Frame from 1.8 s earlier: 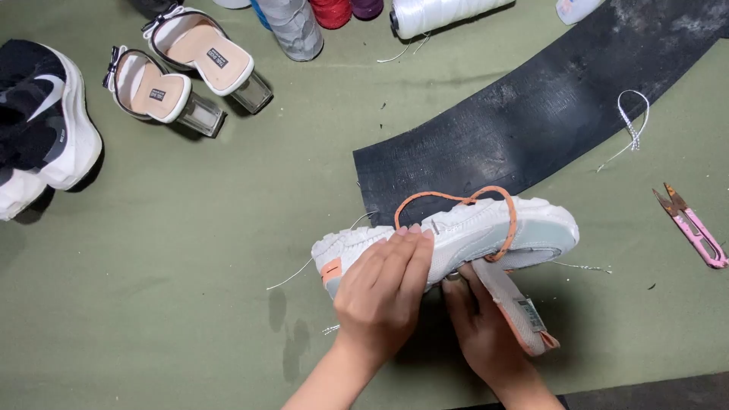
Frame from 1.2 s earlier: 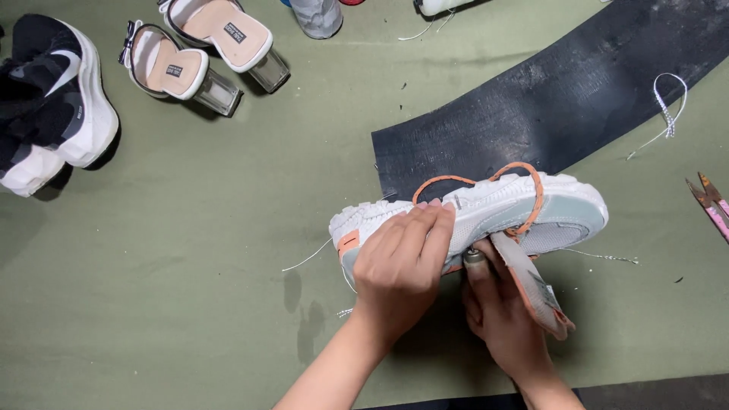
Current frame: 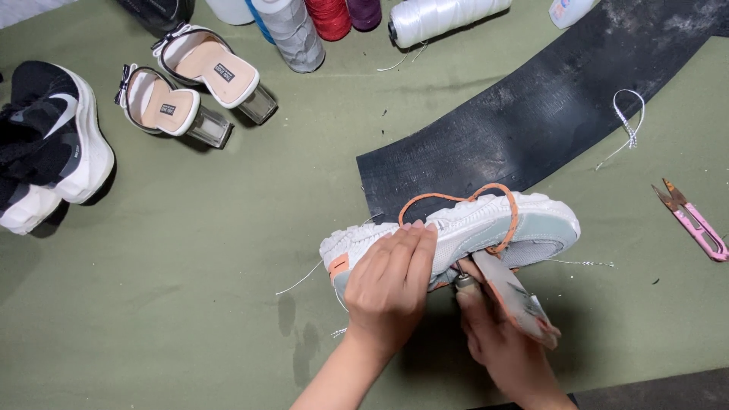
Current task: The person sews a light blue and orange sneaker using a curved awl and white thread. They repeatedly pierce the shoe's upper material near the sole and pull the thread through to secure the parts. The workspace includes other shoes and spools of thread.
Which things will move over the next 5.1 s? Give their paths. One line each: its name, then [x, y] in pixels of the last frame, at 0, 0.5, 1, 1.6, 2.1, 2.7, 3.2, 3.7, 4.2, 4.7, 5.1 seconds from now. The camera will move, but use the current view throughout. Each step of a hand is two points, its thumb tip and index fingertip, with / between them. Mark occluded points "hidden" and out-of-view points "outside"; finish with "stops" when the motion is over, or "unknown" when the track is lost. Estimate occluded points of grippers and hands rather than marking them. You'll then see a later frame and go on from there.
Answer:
light blue and orange sneaker: [452, 243] [453, 243] [447, 226] [432, 198] [435, 199] [435, 201] [427, 180] [419, 172] [430, 170] [425, 183] [423, 179]
awl with wooden handle: [465, 284] [468, 288] [464, 269] hidden hidden hidden [442, 205] [444, 211] [447, 199] [523, 237] [599, 274]
left hand: [419, 235]/[430, 230] [421, 239]/[432, 234] [411, 221]/[425, 214] [398, 207]/[414, 198] [400, 209]/[416, 199] [398, 203]/[413, 197] [392, 165]/[396, 155] [382, 156]/[385, 151] [398, 163]/[390, 151] [408, 83]/[413, 151] [390, 129]/[383, 156]
right hand: [470, 293]/[457, 260] [473, 296]/[462, 263] [474, 268]/[448, 258] [451, 258]/[448, 240] [456, 271]/[450, 249] [457, 271]/[453, 246] [433, 200]/[423, 173] [441, 216]/[431, 186] [449, 212]/[435, 180] [542, 244]/[550, 204] [571, 255]/[633, 203]

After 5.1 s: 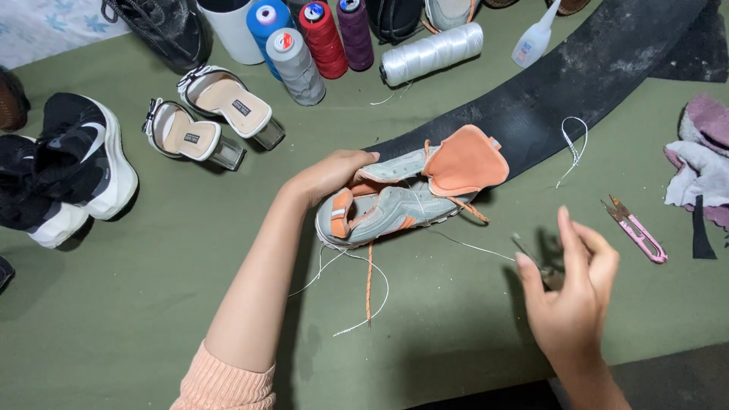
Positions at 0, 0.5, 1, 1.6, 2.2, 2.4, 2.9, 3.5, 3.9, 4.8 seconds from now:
light blue and orange sneaker: [406, 197] [414, 222] [421, 229] [427, 223] [418, 226] [417, 225] [413, 224] stops
awl with wooden handle: [547, 273] [560, 286] [560, 286] [560, 286] [560, 286] [560, 286] [560, 286] [546, 272] [440, 242] [442, 242]
strand of white sewing thread: [385, 279] [385, 279] [399, 206] [399, 208] [420, 220] [415, 210] stops
left hand: [378, 156]/[373, 178] [389, 184]/[383, 207] [397, 183]/[379, 183] [396, 232]/[390, 201] [404, 201]/[402, 210] [389, 205]/[406, 210] [390, 201]/[410, 204] [386, 209]/[411, 204] [396, 209]/[410, 202] [397, 206]/[410, 202]
right hand: [524, 258]/[566, 216] [492, 188]/[498, 185] [502, 204]/[507, 201] [489, 228]/[508, 214] [417, 249]/[416, 245] [419, 225]/[425, 215] [420, 219]/[426, 213] [541, 276]/[550, 264] [439, 245]/[432, 235] [440, 243]/[436, 235]

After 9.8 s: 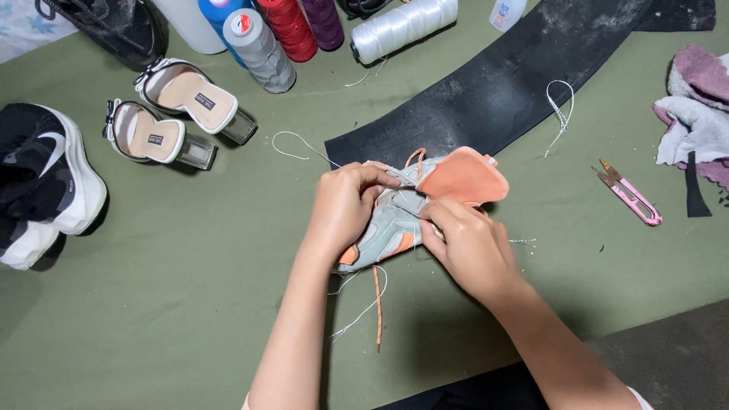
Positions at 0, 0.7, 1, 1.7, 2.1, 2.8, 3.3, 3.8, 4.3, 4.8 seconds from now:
awl with wooden handle: [435, 229] [426, 223] [425, 223] [428, 227] [431, 224] [425, 218] [426, 219] [550, 254] [538, 251] [549, 274]
left hand: [380, 189]/[397, 185] [377, 189]/[388, 193] [377, 189]/[388, 194] [377, 188]/[389, 193] [375, 183]/[392, 184] [374, 183]/[392, 182] [372, 183]/[392, 183] [377, 195]/[377, 193] [377, 201]/[374, 201] [381, 196]/[379, 203]
right hand: [427, 221]/[429, 226] [422, 222]/[419, 221] [425, 221]/[419, 218] [419, 220]/[418, 218] [416, 216]/[416, 217] [420, 210]/[421, 215] [424, 212]/[426, 219] [538, 246]/[537, 242] [519, 258]/[527, 233] [551, 283]/[555, 265]

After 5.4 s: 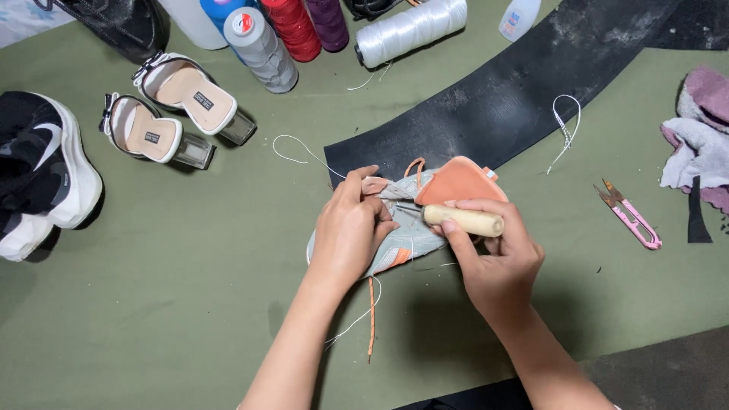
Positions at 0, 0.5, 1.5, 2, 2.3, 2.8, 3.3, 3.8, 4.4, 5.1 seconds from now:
awl with wooden handle: [453, 219] [449, 215] [437, 217] [437, 218] [438, 218] [438, 218] [446, 222] [446, 223] [447, 222] [454, 237]
left hand: [390, 227]/[382, 226] [389, 226]/[374, 219] [382, 223]/[379, 211] [381, 223]/[378, 212] [381, 222]/[378, 213] [382, 223]/[379, 213] [384, 221]/[381, 211] [383, 221]/[384, 207] [382, 220]/[380, 215] [372, 207]/[375, 207]
right hand: [450, 215]/[464, 207] [448, 213]/[460, 205] [433, 216]/[445, 208] [432, 217]/[445, 210] [434, 217]/[447, 210] [434, 216]/[446, 210] [445, 220]/[459, 214] [443, 222]/[457, 214] [445, 218]/[459, 214] [454, 237]/[470, 241]

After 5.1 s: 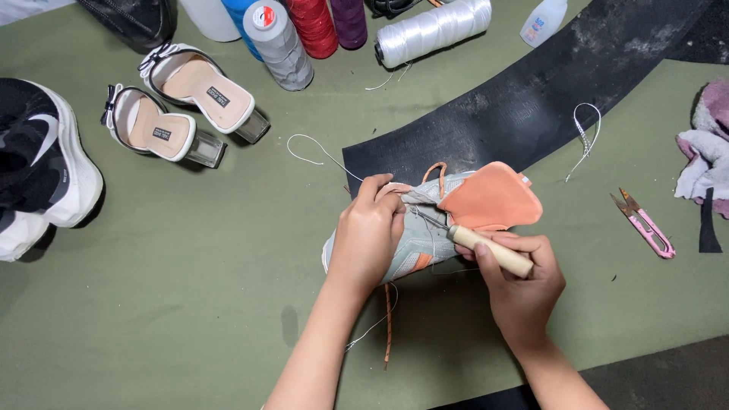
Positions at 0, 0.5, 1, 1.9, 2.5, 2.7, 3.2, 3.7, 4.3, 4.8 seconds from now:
awl with wooden handle: [481, 245] [472, 255] [466, 243] [434, 198] [434, 186] [433, 188] [455, 241] [475, 253] [482, 248] [468, 258]
left hand: [394, 211]/[397, 212] [402, 199]/[398, 209] [403, 201]/[400, 201] [409, 200]/[404, 203] [408, 201]/[401, 202] [407, 204]/[402, 201] [403, 216]/[396, 208] stops
right hand: [481, 245]/[498, 249] [466, 258]/[485, 255] [447, 237]/[465, 230] [422, 197]/[432, 195] [423, 187]/[434, 187] [423, 188]/[432, 186] [440, 236]/[442, 239] [462, 254]/[480, 244] [466, 245]/[488, 240] [453, 256]/[470, 253]

